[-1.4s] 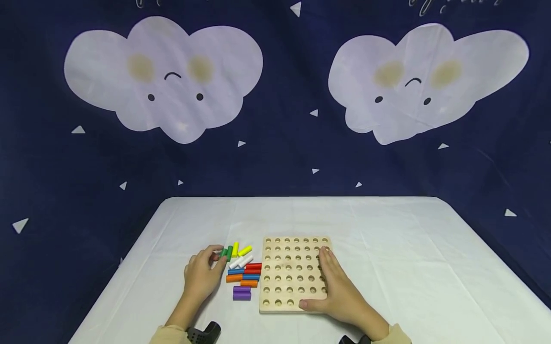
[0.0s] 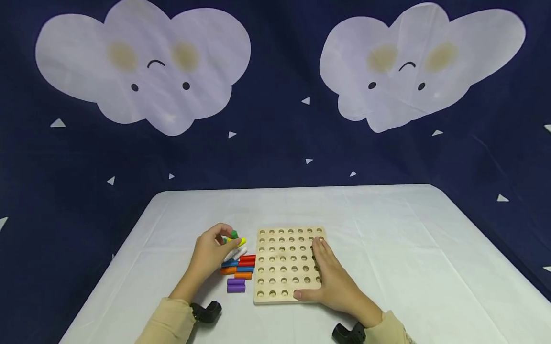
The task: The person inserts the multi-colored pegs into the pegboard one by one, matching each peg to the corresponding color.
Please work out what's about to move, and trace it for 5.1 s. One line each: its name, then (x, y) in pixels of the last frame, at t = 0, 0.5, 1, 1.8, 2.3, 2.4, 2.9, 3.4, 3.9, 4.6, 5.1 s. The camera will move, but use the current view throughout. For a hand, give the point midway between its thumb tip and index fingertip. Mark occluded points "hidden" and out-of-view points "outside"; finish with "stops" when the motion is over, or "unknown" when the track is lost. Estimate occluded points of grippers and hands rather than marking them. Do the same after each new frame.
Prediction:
green peg: (233, 235) (271, 225) stops
green peg: (224, 242) (224, 242) (224, 242) (224, 242) (224, 242) (223, 248) (222, 245) (223, 246) (221, 244) (249, 227) (261, 224)
left hand: (238, 238) (273, 230) (274, 230) (267, 223) (220, 238) (221, 242) (222, 248) (223, 249) (222, 248) (250, 230) (263, 227)

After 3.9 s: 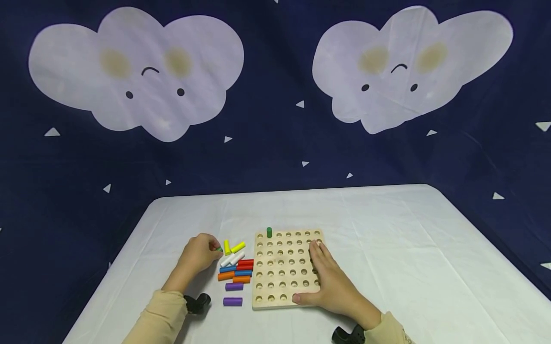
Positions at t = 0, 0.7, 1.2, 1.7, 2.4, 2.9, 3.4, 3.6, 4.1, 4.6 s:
green peg: (219, 249) (247, 232) (258, 228) (260, 229) stops
yellow peg: (226, 247) hidden hidden hidden hidden hidden (227, 248) (229, 245) (233, 239) (245, 232)
left hand: (220, 254) (248, 235) (261, 231) (262, 232) (261, 231) (259, 231) (225, 246) (229, 249) (234, 243) (246, 236)

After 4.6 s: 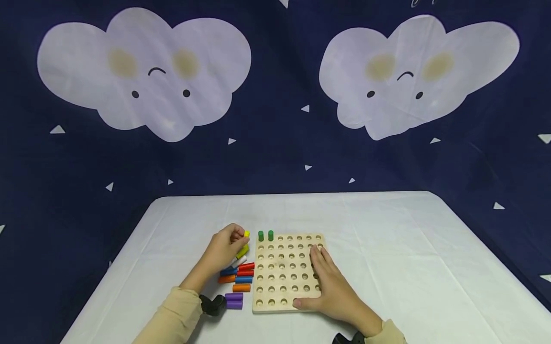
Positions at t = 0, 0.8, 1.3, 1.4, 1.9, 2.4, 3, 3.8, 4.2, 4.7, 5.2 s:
yellow peg: (246, 235) (270, 239) stops
yellow peg: (243, 251) hidden hidden hidden hidden (245, 248) (244, 248) (254, 242) (257, 239) (261, 241) (260, 243)
left hand: (247, 238) (271, 243) (273, 244) (272, 245) (261, 239) (246, 250) (246, 251) (256, 244) (259, 242) (262, 244) (262, 246)

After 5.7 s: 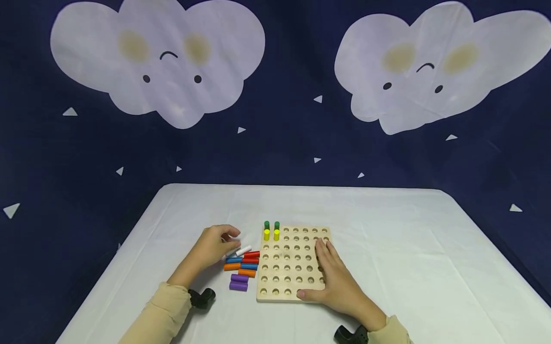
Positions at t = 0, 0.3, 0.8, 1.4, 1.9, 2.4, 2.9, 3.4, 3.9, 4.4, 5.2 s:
white peg: hidden (235, 247) (235, 246) (254, 238) (273, 239) (277, 239) (277, 243) stops
left hand: (242, 240) (236, 248) (237, 248) (255, 244) (276, 244) (278, 245) (279, 248) (255, 242) (245, 248) (247, 245) (247, 244)

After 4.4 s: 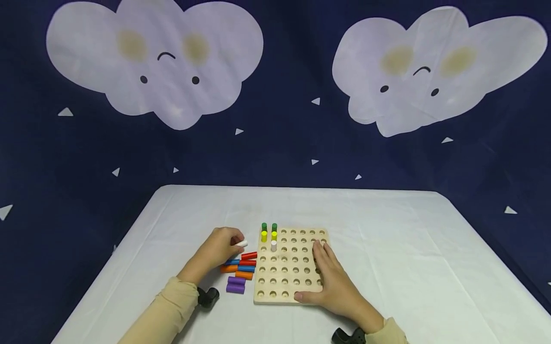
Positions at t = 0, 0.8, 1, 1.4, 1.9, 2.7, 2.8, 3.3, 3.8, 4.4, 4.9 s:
white peg: (242, 244) (243, 242) (243, 240) (251, 236) (260, 235) (265, 241) (264, 241) (263, 244) stops
left hand: (244, 247) (244, 246) (244, 244) (251, 240) (261, 241) (266, 245) (266, 244) (264, 248) (262, 249) (237, 255) (239, 257)

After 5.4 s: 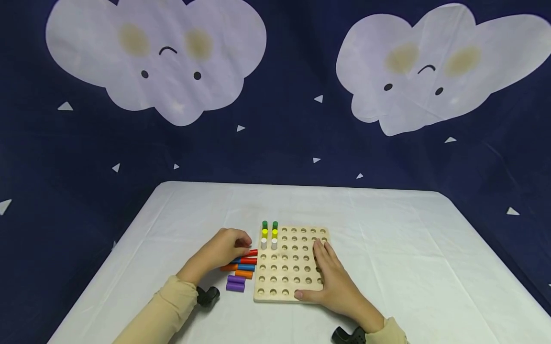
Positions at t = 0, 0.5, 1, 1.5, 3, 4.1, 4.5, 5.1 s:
red peg: (251, 252) (248, 249) (249, 247) (251, 233) (274, 248) (274, 253) stops
left hand: (251, 250) (250, 251) (251, 250) (253, 237) (277, 254) (277, 258) (255, 248) (248, 254)

